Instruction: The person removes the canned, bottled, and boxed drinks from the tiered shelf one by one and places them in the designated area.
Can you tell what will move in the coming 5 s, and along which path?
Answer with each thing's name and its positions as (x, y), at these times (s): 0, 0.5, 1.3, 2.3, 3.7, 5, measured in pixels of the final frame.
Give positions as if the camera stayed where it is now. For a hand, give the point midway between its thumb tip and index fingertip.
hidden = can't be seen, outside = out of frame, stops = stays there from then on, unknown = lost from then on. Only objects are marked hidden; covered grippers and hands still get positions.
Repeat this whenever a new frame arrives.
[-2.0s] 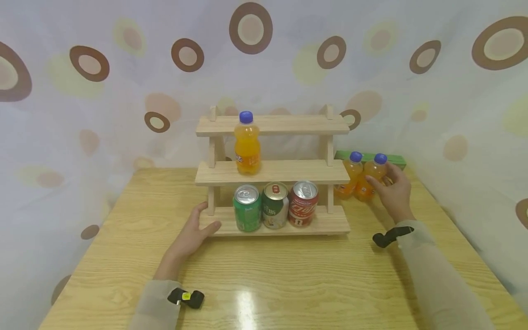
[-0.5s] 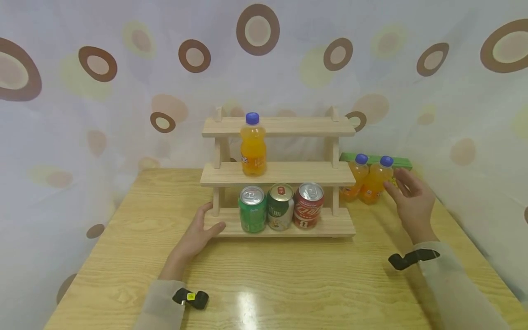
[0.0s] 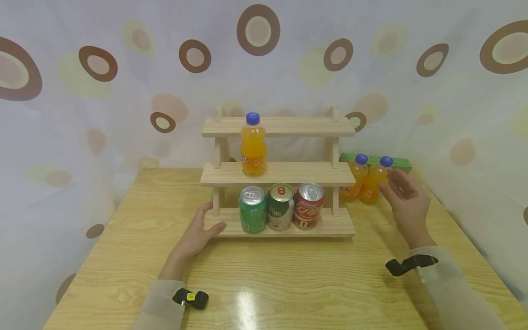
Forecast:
right hand: (387, 178) (377, 177) (357, 169) (331, 161) (285, 141) (254, 131)

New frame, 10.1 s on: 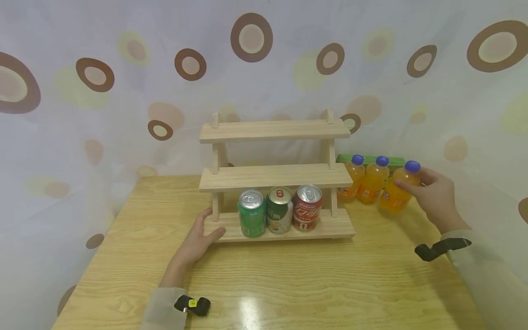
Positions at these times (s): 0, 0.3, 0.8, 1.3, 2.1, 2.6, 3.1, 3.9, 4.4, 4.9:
right hand: (403, 174) (404, 170) (402, 168) (398, 168) (407, 171) (411, 177) (408, 185) (383, 199) (369, 203) (355, 206)

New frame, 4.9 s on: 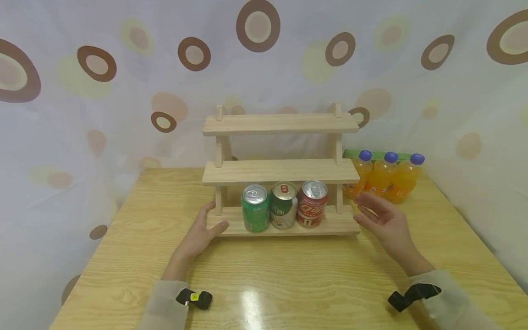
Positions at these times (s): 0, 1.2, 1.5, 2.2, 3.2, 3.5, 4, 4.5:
red cola can: (312, 204) (312, 204) (312, 204) (312, 204) (327, 206) (344, 206) (375, 202) (368, 202)
right hand: (361, 204) (334, 202) (329, 200) (317, 197) (330, 198) (348, 198) (378, 196) (369, 197)

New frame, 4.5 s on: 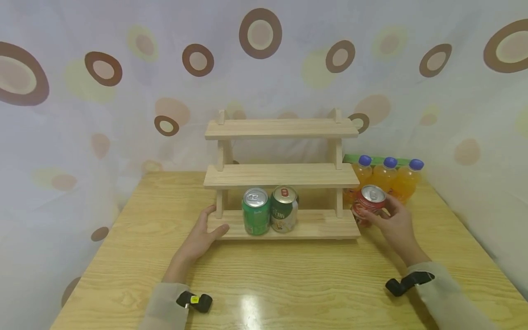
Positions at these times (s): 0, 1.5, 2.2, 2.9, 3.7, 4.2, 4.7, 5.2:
dark green and cream can: (284, 210) (284, 210) (284, 210) (286, 210) (361, 220) (397, 218) (394, 211) (391, 211)
right hand: (369, 201) (364, 204) (307, 206) (290, 203) (365, 213) (400, 212) (396, 203) (395, 203)

